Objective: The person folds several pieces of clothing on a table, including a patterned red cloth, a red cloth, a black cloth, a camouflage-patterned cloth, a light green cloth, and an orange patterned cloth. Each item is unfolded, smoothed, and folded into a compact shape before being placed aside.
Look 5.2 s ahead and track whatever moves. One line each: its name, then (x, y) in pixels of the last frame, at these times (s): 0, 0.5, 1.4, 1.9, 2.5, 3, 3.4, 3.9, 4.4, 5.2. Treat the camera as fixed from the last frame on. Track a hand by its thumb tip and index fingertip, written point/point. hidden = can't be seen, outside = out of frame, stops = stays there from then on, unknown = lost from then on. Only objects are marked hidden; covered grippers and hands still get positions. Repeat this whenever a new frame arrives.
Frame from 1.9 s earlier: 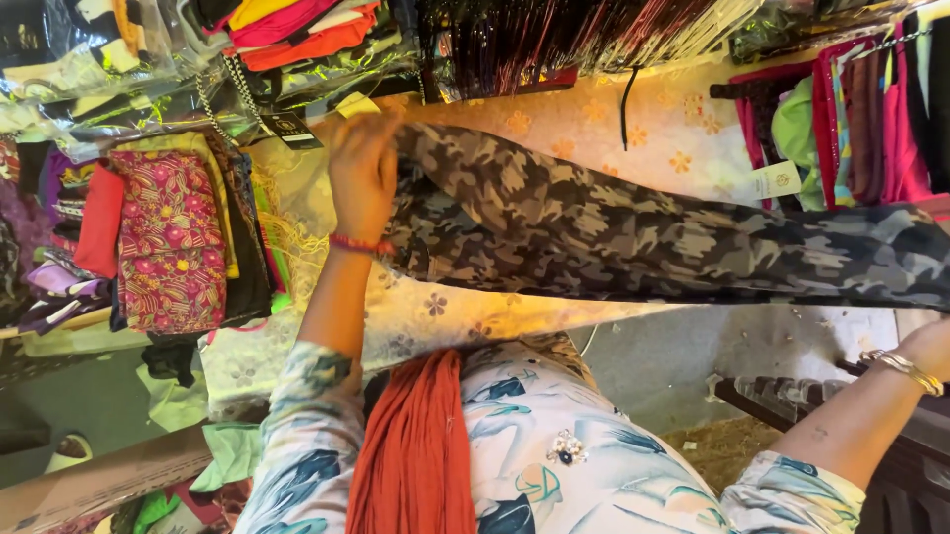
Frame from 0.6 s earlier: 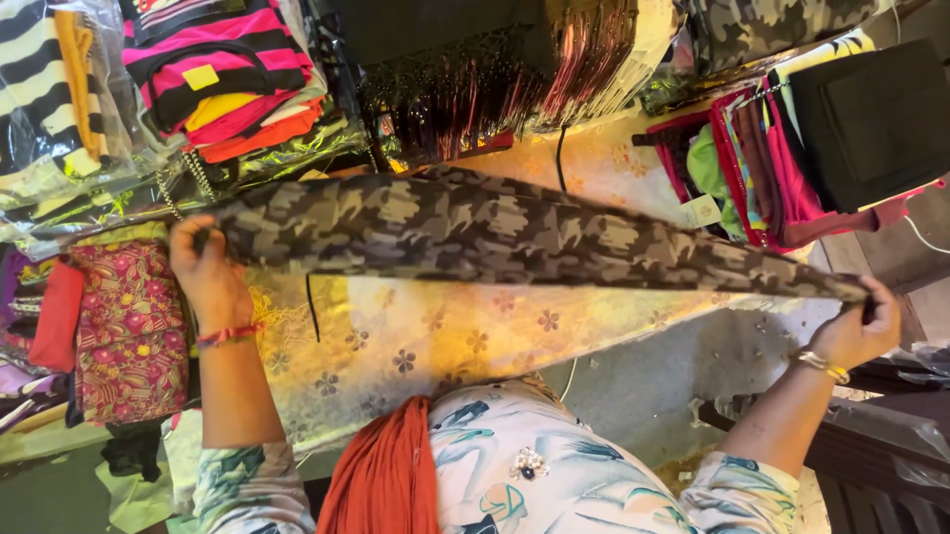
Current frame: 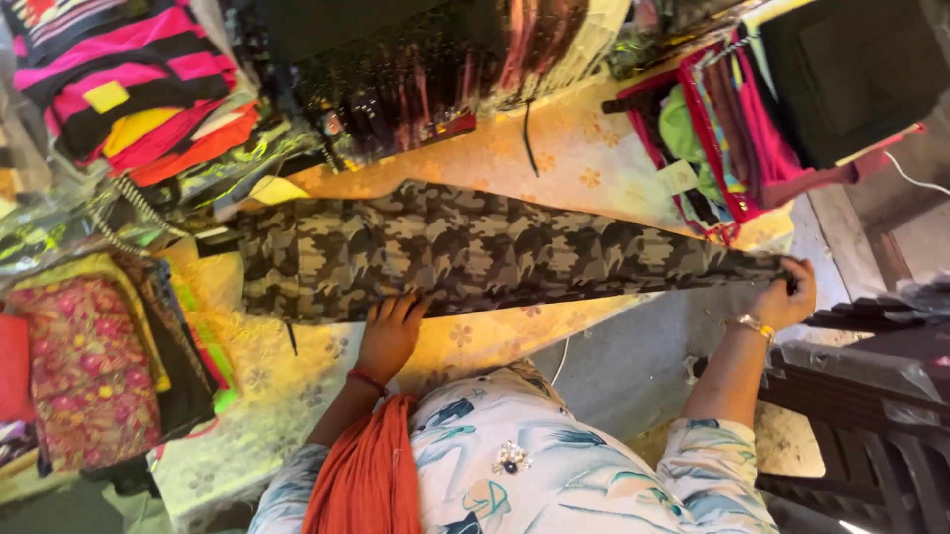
camouflage-patterned pants: (475, 252) (476, 262) (414, 268) (415, 272) (439, 236) (446, 242) (459, 240) (446, 239) (449, 248) (387, 272)
left hand: (418, 323)/(422, 303) (434, 334)/(431, 319) (355, 244)/(379, 248) (297, 246)/(267, 236) (358, 285)/(316, 263) (371, 293)/(344, 269) (454, 241)/(435, 238) (420, 254)/(388, 224) (430, 256)/(401, 219) (333, 290)/(321, 278)
right hand: (778, 280)/(783, 260) (779, 198)/(792, 187) (504, 280)/(499, 248) (549, 272)/(568, 262) (530, 195)/(533, 174) (530, 206)/(545, 174) (507, 242)/(517, 207) (531, 222)/(539, 187) (573, 200)/(580, 199) (460, 267)/(460, 242)

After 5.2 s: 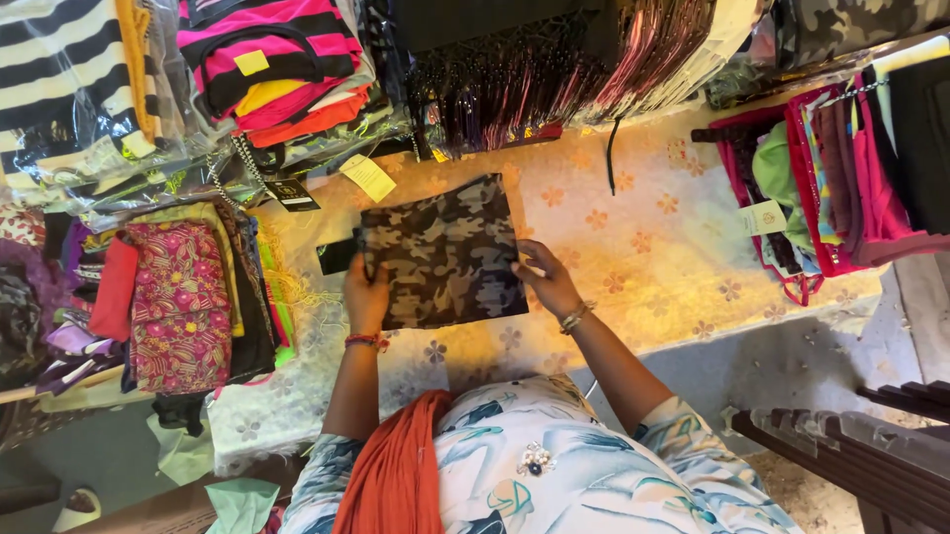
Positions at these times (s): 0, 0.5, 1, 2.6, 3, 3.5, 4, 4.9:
camouflage-patterned pants: (442, 255) (442, 255) (486, 279) outside outside stops
light green cloth: (240, 504) (240, 504) (240, 504) (240, 504) (240, 504) (240, 504) (240, 504) (258, 473)
left hand: (391, 264)/(381, 250) (388, 266)/(367, 264) (445, 291)/(404, 251) outside (678, 126)/(695, 106) (497, 261)/(487, 224) (491, 253)/(475, 216) (291, 364)/(236, 381)
right hand: (516, 266)/(520, 241) (497, 262)/(500, 261) (543, 277)/(539, 274) (842, 26)/outside (685, 166)/(682, 154) (647, 232)/(668, 197) (624, 250)/(643, 214) (620, 256)/(635, 222)

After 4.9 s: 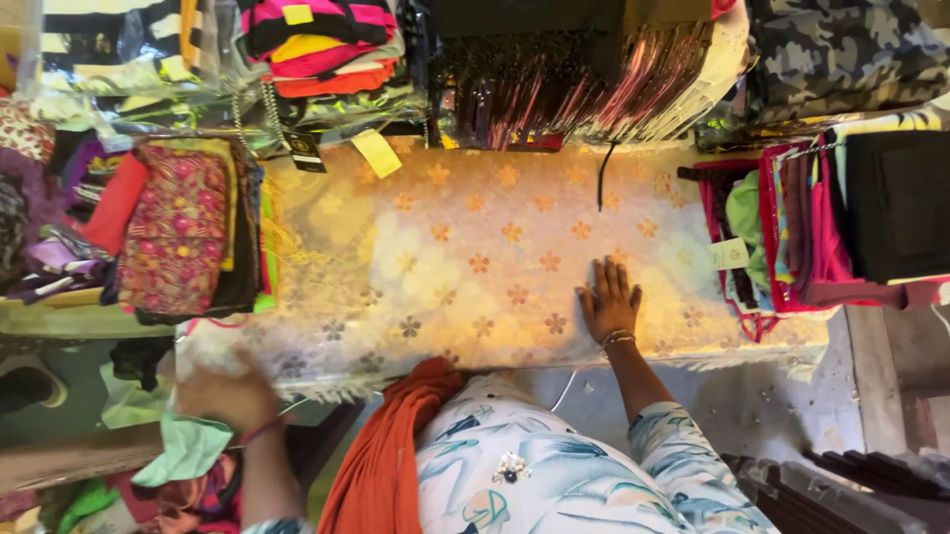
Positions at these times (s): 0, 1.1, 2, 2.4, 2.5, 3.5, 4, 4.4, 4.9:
light green cloth: (184, 449) (437, 258) (548, 311) (550, 286) (546, 268) (494, 217) (499, 237) (511, 238) (502, 251)
left hand: (241, 343)/(180, 351) (492, 258)/(489, 253) (595, 261)/(594, 260) (585, 251)/(588, 245) (561, 228)/(563, 224) (500, 307)/(499, 303) (504, 292)/(497, 287) (453, 248)/(460, 215) (508, 312)/(510, 258)
right hand: (581, 289)/(598, 260) (564, 299)/(572, 276) (571, 292)/(571, 286) (576, 277)/(575, 272) (573, 276)/(577, 271) (583, 253)/(583, 231) (567, 233)/(578, 208) (593, 275)/(597, 244) (554, 280)/(540, 238)

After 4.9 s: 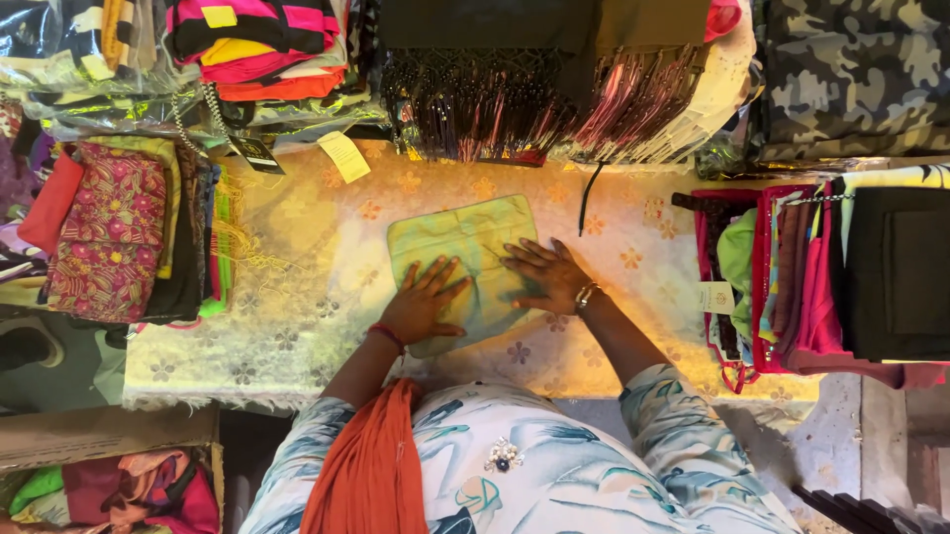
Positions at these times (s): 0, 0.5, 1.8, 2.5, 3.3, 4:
light green cloth: (468, 267) (468, 268) (473, 262) (473, 261) (465, 259) (494, 252)
left hand: (464, 334)/(471, 278) (465, 274)/(457, 239) (418, 289)/(416, 292) (415, 241)/(398, 222) (410, 276)/(399, 281) (454, 248)/(448, 233)
right hand: (515, 304)/(505, 258) (479, 272)/(473, 238) (537, 301)/(537, 268) (533, 263)/(543, 253) (470, 295)/(468, 258) (480, 319)/(482, 280)

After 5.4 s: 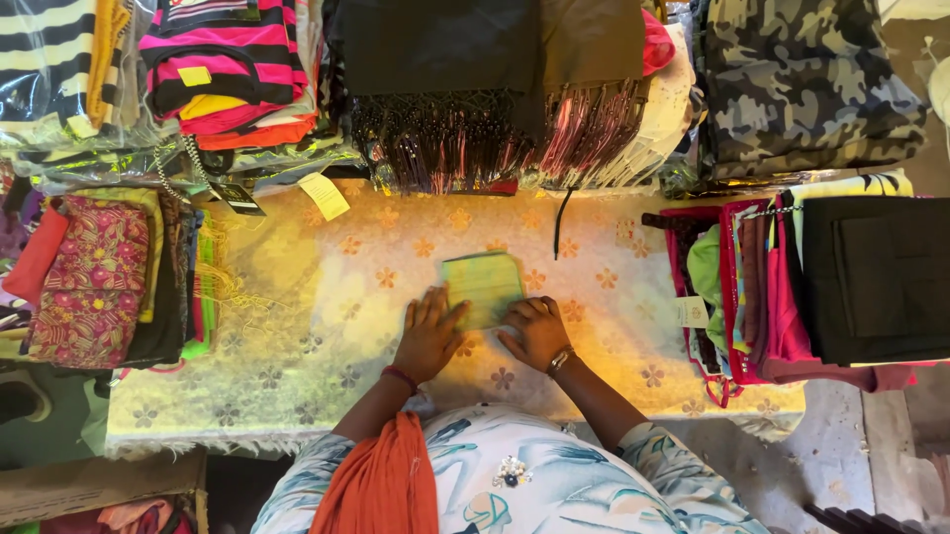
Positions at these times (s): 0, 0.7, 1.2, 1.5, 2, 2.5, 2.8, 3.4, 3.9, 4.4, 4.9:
light green cloth: (482, 288) (439, 309) (114, 274) (104, 272) (99, 271) (118, 274) (110, 277) (102, 269) stops
dark red cloth: outside outside outside outside outside outside outside outside outside (339, 313) (394, 329)
left hand: (465, 339)/(467, 303) (417, 321)/(415, 288) (114, 302)/(28, 254) (112, 303)/(38, 293) (146, 241)/(112, 214) (170, 246)/(133, 223) (67, 247)/(37, 233) (142, 528)/outside outside (381, 383)/(382, 364) (357, 326)/(327, 305)
right hand: (503, 335)/(504, 324) (506, 336)/(507, 308) (512, 336)/(511, 306) (514, 335)/(512, 308) (514, 336)/(514, 307) (512, 337)/(511, 309) (513, 336)/(512, 306) (510, 328)/(508, 299) (508, 328)/(506, 299) (431, 331)/(409, 325) (444, 327)/(449, 334)

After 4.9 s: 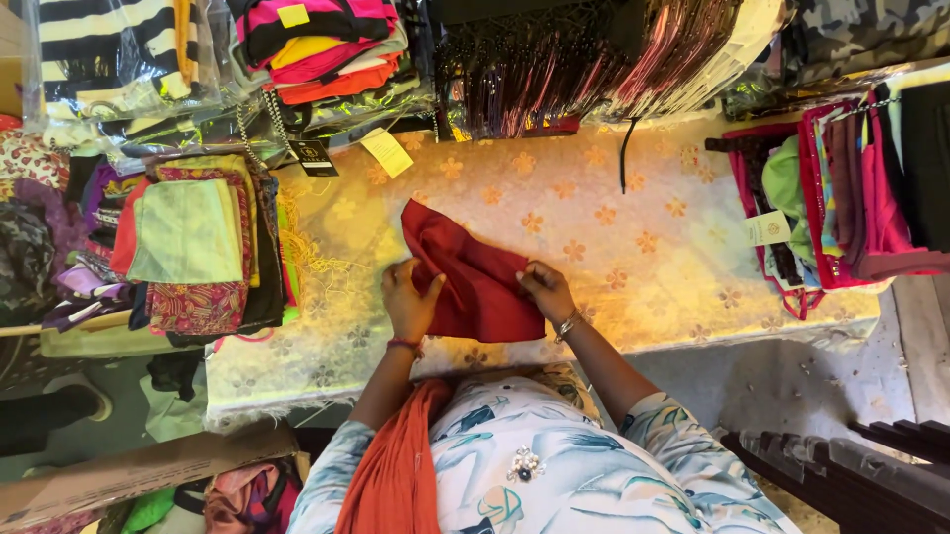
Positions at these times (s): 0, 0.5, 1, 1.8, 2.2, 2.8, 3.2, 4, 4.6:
dark red cloth: (472, 279) (481, 254) (496, 254) (505, 233) (514, 191) (498, 228) (531, 220) (538, 215) (544, 229)
left hand: (438, 276)/(408, 257) (448, 274)/(440, 235) (455, 261)/(434, 236) (450, 227)/(448, 213) (438, 212)/(439, 203) (448, 271)/(430, 252) (512, 242)/(496, 202) (537, 240)/(543, 218) (531, 237)/(519, 201)
right hand: (517, 275)/(521, 283) (519, 272)/(553, 215) (546, 262)/(578, 201) (587, 221)/(586, 212) (594, 209)/(592, 194) (527, 284)/(520, 248) (518, 297)/(523, 258) (574, 272)/(572, 242) (581, 252)/(584, 249)

